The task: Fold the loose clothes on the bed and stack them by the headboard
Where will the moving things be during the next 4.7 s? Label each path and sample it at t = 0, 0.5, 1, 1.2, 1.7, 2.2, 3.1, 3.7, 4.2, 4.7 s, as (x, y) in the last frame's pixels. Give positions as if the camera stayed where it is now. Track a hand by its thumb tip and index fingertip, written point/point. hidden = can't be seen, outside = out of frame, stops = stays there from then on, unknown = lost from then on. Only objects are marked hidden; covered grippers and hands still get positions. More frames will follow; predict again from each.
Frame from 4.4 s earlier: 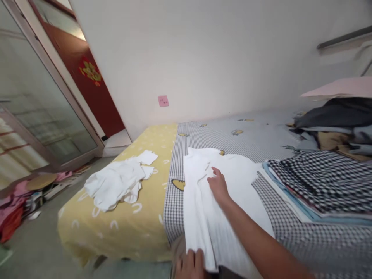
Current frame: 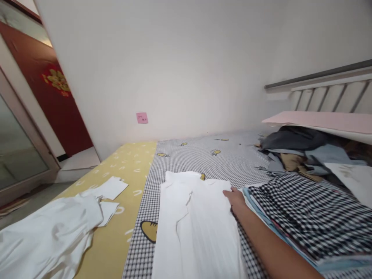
white shirt with ties: (198, 229) (189, 238) (193, 262) (193, 262) (193, 265) (197, 271) (196, 269) (194, 259) (190, 276) outside
right hand: (219, 188)/(223, 186) (184, 204)/(183, 193) outside outside outside outside outside outside outside unknown

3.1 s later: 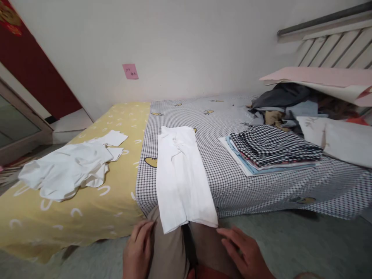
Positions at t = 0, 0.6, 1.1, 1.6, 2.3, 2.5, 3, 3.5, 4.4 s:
white shirt with ties: (183, 177) (182, 173) (179, 180) (183, 184) (182, 178) (181, 178) (178, 168) stops
left hand: (148, 232)/(154, 223) (161, 200)/(177, 196) (165, 212)/(169, 210) (166, 190)/(169, 190) (160, 169)/(159, 170) (158, 168)/(156, 164) (181, 167)/(183, 157) (183, 168)/(182, 157) (180, 167)/(181, 159)
right hand: (223, 239)/(215, 229) (205, 193)/(193, 191) (207, 219)/(202, 217) unknown

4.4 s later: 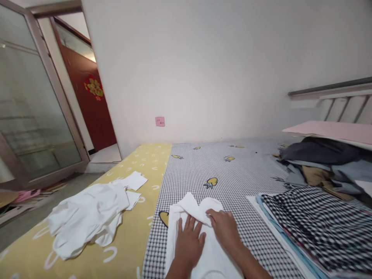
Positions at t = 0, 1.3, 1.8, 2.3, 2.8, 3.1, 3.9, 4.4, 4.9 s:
left hand: (203, 233)/(203, 220) (177, 197)/(177, 200) (176, 197)/(177, 202) (169, 197)/(170, 191) (167, 205)/(172, 205) (183, 225)/(178, 224) (188, 210)/(188, 211) (191, 205)/(190, 206) (172, 203)/(169, 200)
right hand: (212, 217)/(206, 217) (206, 221)/(199, 212) (207, 215)/(208, 222) (208, 213)/(209, 219) (209, 214)/(207, 206) (210, 215)/(205, 213) (214, 194)/(216, 198) (219, 195)/(218, 192) (218, 205)/(217, 203)

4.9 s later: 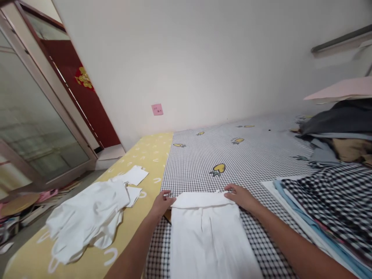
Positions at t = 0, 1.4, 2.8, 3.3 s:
white shirt with ties: (209, 236) (209, 251) (208, 245) (209, 243)
left hand: (175, 198)/(171, 193) (186, 234)/(192, 234) (177, 217)/(174, 224) (168, 215)/(170, 206)
right hand: (226, 195)/(226, 192) (226, 243)/(223, 241) (211, 218)/(207, 201) (210, 219)/(206, 204)

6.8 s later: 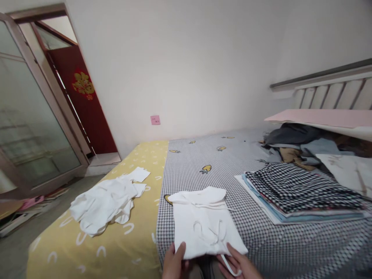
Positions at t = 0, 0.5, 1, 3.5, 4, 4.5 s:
white shirt with ties: (203, 222) (204, 229) (204, 229) (205, 228) (209, 238) (210, 245)
left hand: (188, 240)/(183, 241) (166, 215)/(168, 205) (185, 227)/(190, 223) (186, 238)/(188, 237) unknown
right hand: (226, 244)/(224, 245) (225, 209)/(220, 200) (208, 213)/(205, 202) unknown

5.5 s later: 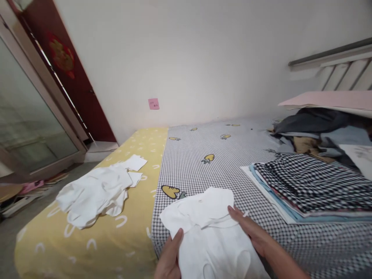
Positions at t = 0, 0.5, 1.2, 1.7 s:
white shirt with ties: (209, 236) (216, 232) (303, 179) (299, 173)
left hand: (184, 229)/(183, 225) (188, 232)/(187, 224) (277, 165)/(267, 159) (278, 162)/(277, 161)
right hand: (228, 208)/(224, 205) (237, 215)/(229, 205) (344, 153)/(329, 149) (316, 156)/(316, 153)

